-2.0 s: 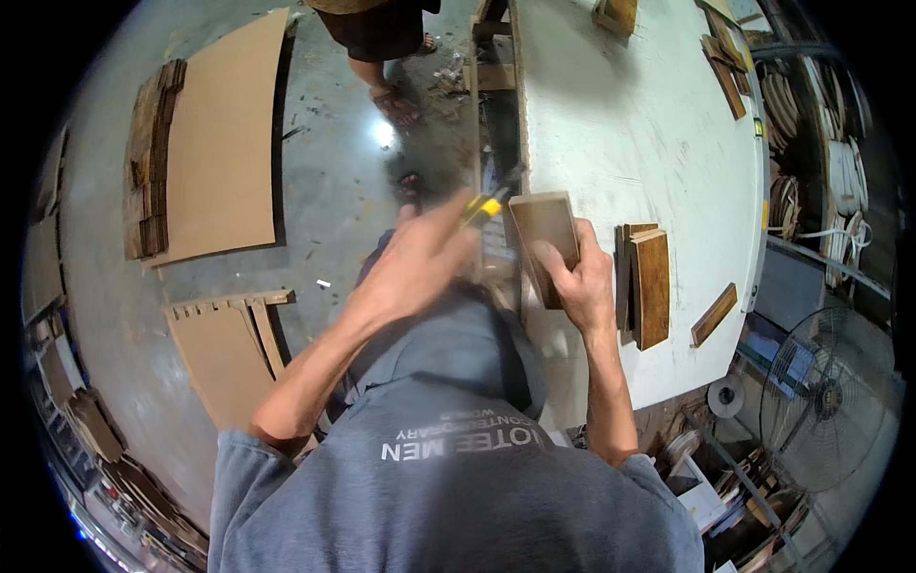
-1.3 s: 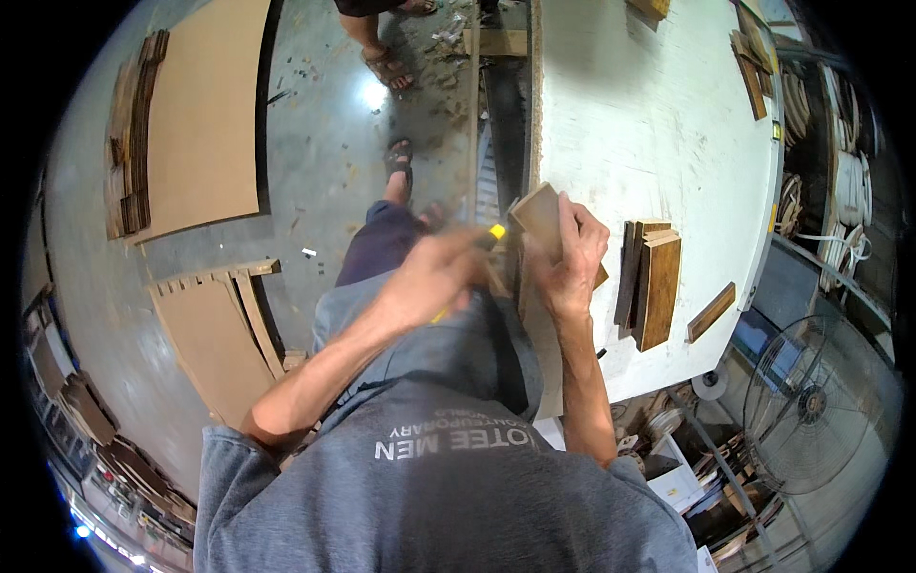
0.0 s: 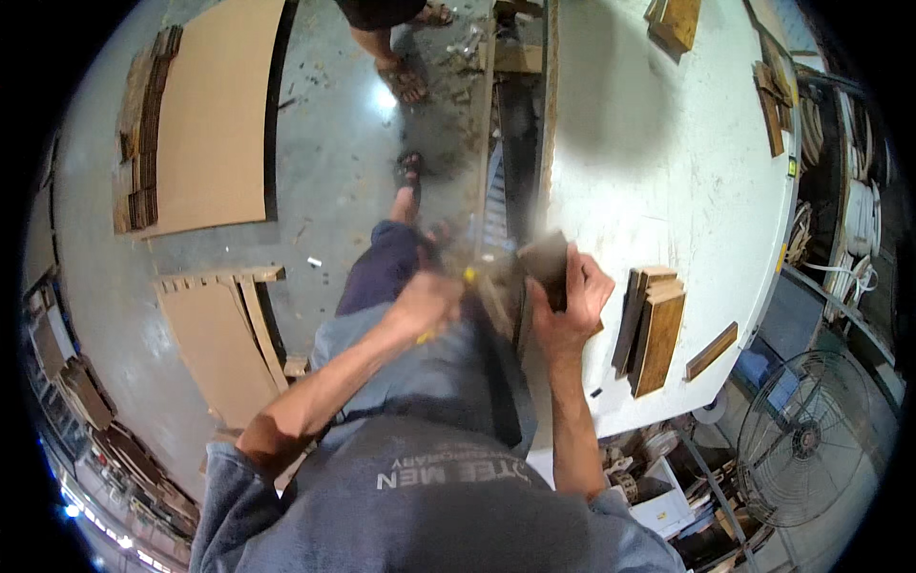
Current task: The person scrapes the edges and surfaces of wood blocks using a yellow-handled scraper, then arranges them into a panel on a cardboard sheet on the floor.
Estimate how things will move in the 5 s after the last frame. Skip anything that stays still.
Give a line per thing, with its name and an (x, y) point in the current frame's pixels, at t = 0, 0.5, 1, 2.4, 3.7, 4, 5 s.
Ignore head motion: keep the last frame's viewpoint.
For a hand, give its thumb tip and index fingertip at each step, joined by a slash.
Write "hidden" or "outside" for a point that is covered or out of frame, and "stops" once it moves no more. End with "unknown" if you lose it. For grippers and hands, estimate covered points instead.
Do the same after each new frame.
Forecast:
yellow-handled scraper knife: (455, 294) (508, 259) (630, 176) (616, 139) (382, 296) (411, 305) (435, 293)
brown wood block: (555, 276) (666, 334) (663, 348) stops
brown wood block: hidden hidden (835, 91) (823, 238) (495, 349) (515, 309) (547, 267)
left hand: (461, 284)/(455, 307) (514, 253)/(510, 239) (610, 193)/(628, 154) (616, 162)/(610, 134) (411, 290)/(427, 285) (427, 256)/(447, 281) (452, 279)/(454, 301)
right hand: (536, 273)/(573, 241) (642, 340)/(700, 317) (726, 292)/(757, 273) (831, 254)/(818, 207) (584, 397)/(583, 366) (626, 317)/(589, 307) (527, 272)/(560, 232)

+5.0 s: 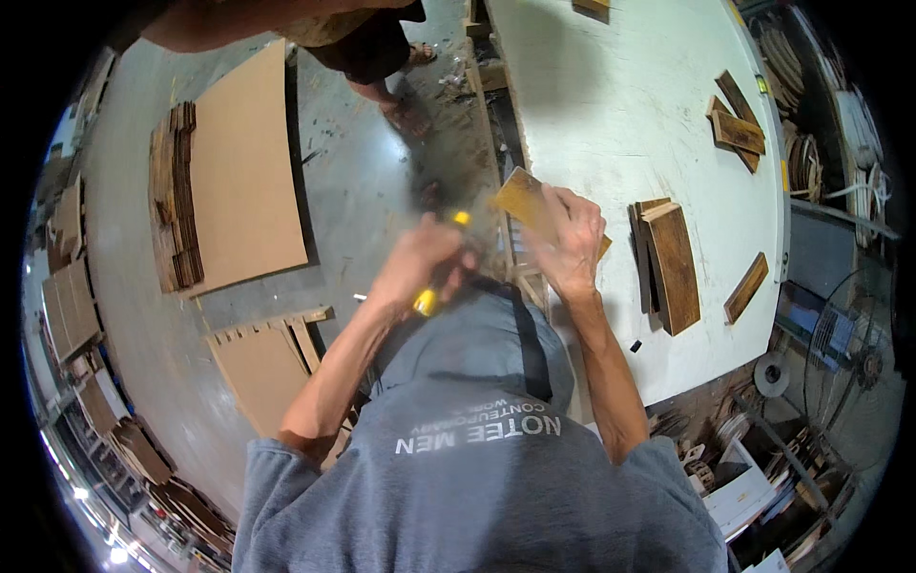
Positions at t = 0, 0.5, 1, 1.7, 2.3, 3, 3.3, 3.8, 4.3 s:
yellow-handled scraper knife: (448, 251) (470, 254) (473, 274) (463, 226) (480, 248) (460, 254) (486, 215) (469, 225) (471, 259)
brown wood block: (544, 218) (543, 213) (539, 211) (516, 224) (675, 261) (680, 276) stops
brown wood block: (739, 132) (739, 132) (739, 132) (739, 132) (739, 132) (740, 130) (739, 167) (539, 229) (544, 245)
left hand: (459, 235)/(467, 257) (481, 244)/(485, 268) (480, 248)/(483, 253) (474, 209)/(480, 210) (504, 244)/(505, 240) (481, 248)/(478, 244) (511, 212)/(515, 192) (503, 241)/(478, 225) (504, 234)/(513, 230)
right hand: (531, 231)/(547, 186) (535, 230)/(550, 189) (537, 230)/(549, 190) (512, 260)/(533, 210) (670, 285)/(693, 249) (727, 137)/(729, 108) (830, 165)/(792, 119) (585, 259)/(577, 241) (521, 274)/(546, 204)

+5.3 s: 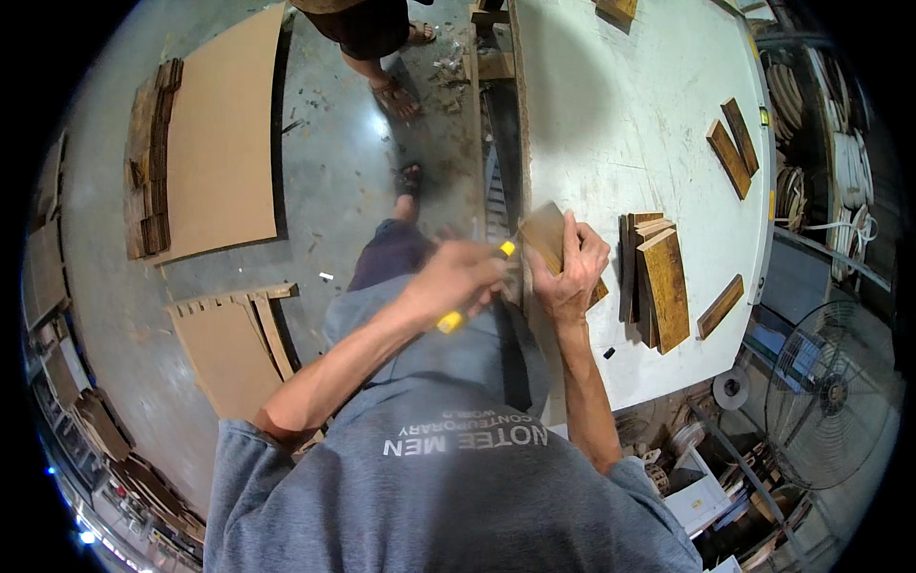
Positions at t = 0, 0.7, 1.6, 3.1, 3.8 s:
yellow-handled scraper knife: (487, 275) (461, 278) (452, 239) (457, 210) (461, 226)
brown wood block: (558, 251) (561, 248) (673, 296) stops
brown wood block: (728, 159) (728, 159) (728, 159) (772, 257) (553, 257)
left hand: (502, 266)/(498, 288) (475, 261)/(473, 261) (466, 216)/(472, 232) (486, 238)/(474, 200) (500, 229)/(485, 225)
right hand: (534, 253)/(570, 213) (532, 244)/(570, 210) (685, 278)/(717, 247) (780, 260)/(763, 227) (513, 285)/(581, 228)

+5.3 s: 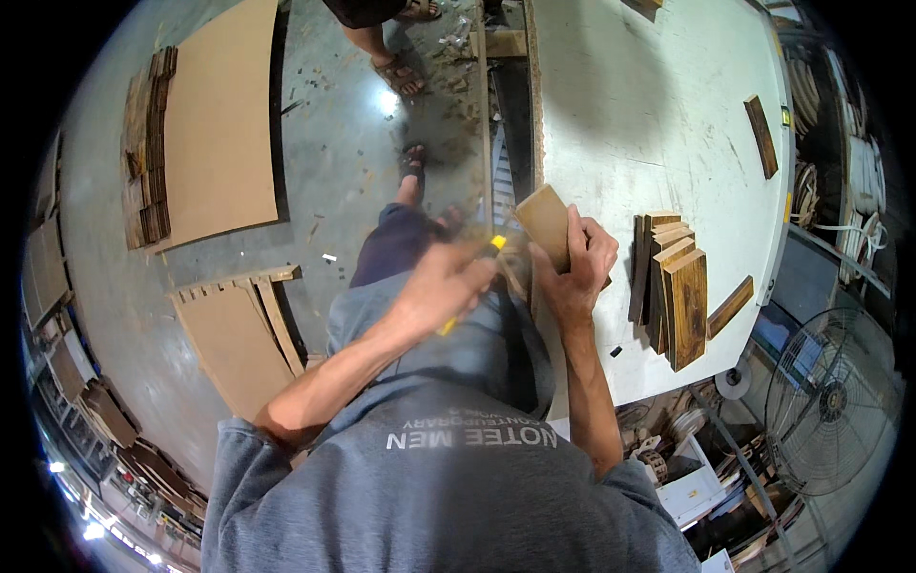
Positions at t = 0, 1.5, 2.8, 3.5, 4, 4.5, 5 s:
yellow-handled scraper knife: (479, 269) (445, 208) (519, 248) (537, 214) (561, 190) (561, 191) (568, 183)
brown wood block: (554, 233) (556, 230) (571, 284) (682, 296) (688, 318) stops
brown wood block: (761, 136) (761, 136) (761, 136) (761, 136) (760, 131) (780, 152) (821, 240)
left hand: (491, 265)/(483, 288) (462, 192)/(467, 203) (565, 254)/(551, 226) (558, 234)/(551, 217) (574, 211)/(560, 199) (568, 210)/(557, 199) (576, 209)/(564, 201)
right hand: (536, 249)/(572, 209) (519, 255)/(562, 211) (547, 321)/(576, 255) (669, 317)/(716, 289) (751, 166)/(774, 146) (804, 159)/(771, 139) (842, 266)/(820, 211)

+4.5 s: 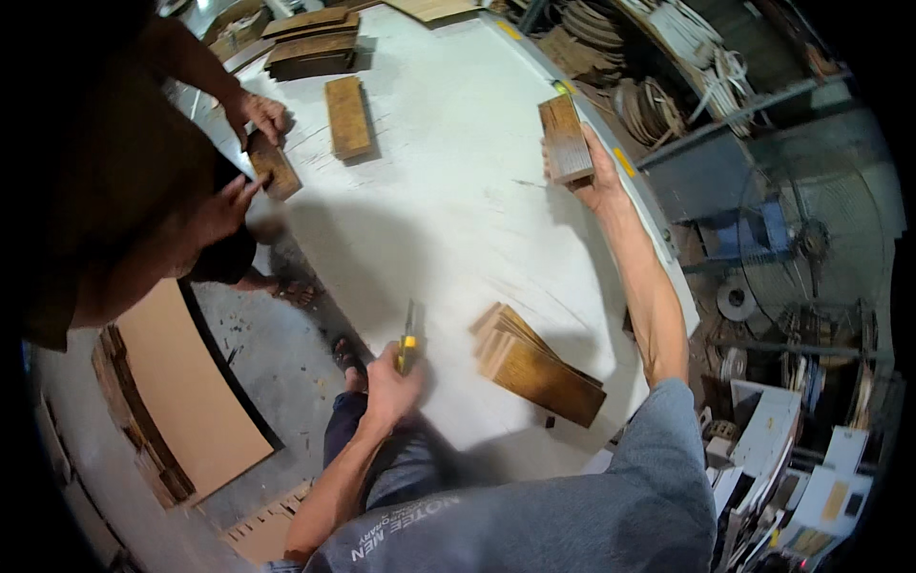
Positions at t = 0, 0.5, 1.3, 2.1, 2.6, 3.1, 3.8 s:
yellow-handled scraper knife: (408, 351) (406, 344) (396, 381) (313, 448) (332, 452) (365, 464) (346, 445)
brown wood block: (565, 139) (619, 209) (596, 331) (405, 442) (393, 462) (407, 461) (432, 405)
left hand: (420, 362)/(411, 357) (422, 359)/(416, 355) (409, 368)/(421, 357) (327, 446)/(330, 418) (330, 452)/(337, 416) (372, 476)/(377, 437) (348, 422)/(365, 426)
right hand: (583, 123)/(550, 137) (655, 200)/(581, 190) (626, 359)/(550, 280) (439, 465)/(427, 442) (436, 470)/(417, 458) (403, 489)/(401, 423) (433, 423)/(435, 384)

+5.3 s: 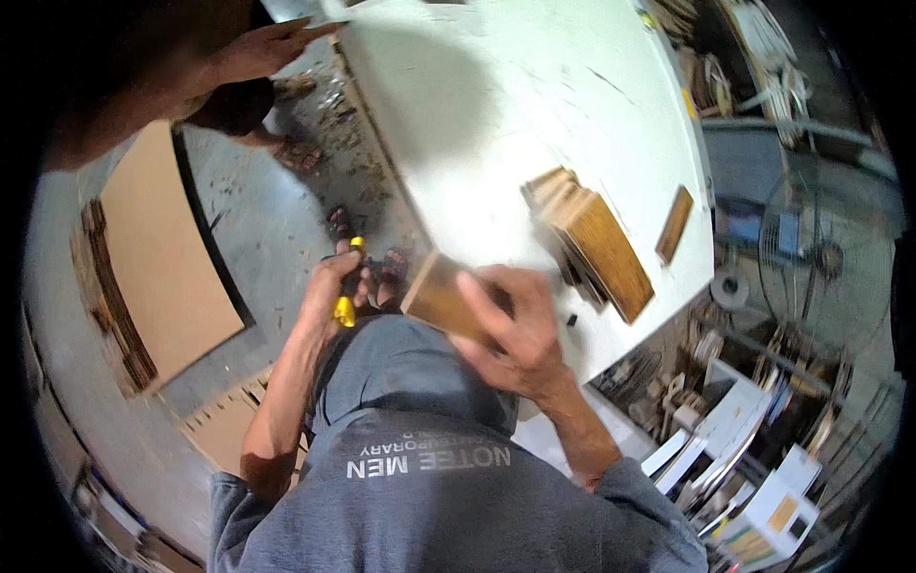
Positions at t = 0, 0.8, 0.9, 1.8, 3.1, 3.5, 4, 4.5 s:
yellow-handled scraper knife: (351, 276) (354, 290) (351, 289) (351, 285) (323, 436) (321, 461) (337, 460) (405, 385)
brown wood block: (458, 301) (614, 267) stops
brown wood block: (674, 223) (675, 226) (671, 220) (767, 287) (505, 419) (462, 436) (463, 430) (472, 366)
left hand: (357, 252)/(366, 262) (359, 269)/(365, 278) (352, 270)/(358, 279) (358, 266)/(363, 273) (389, 419)/(403, 416) (349, 428)/(372, 438) (357, 427)/(386, 437) (443, 378)/(430, 374)
right hand: (473, 329)/(479, 270) (664, 221)/(692, 222) (652, 221)/(680, 220) (755, 303)/(766, 288) (480, 482)/(525, 361) (509, 454)/(519, 383) (535, 438)/(540, 378) (482, 379)/(509, 337)

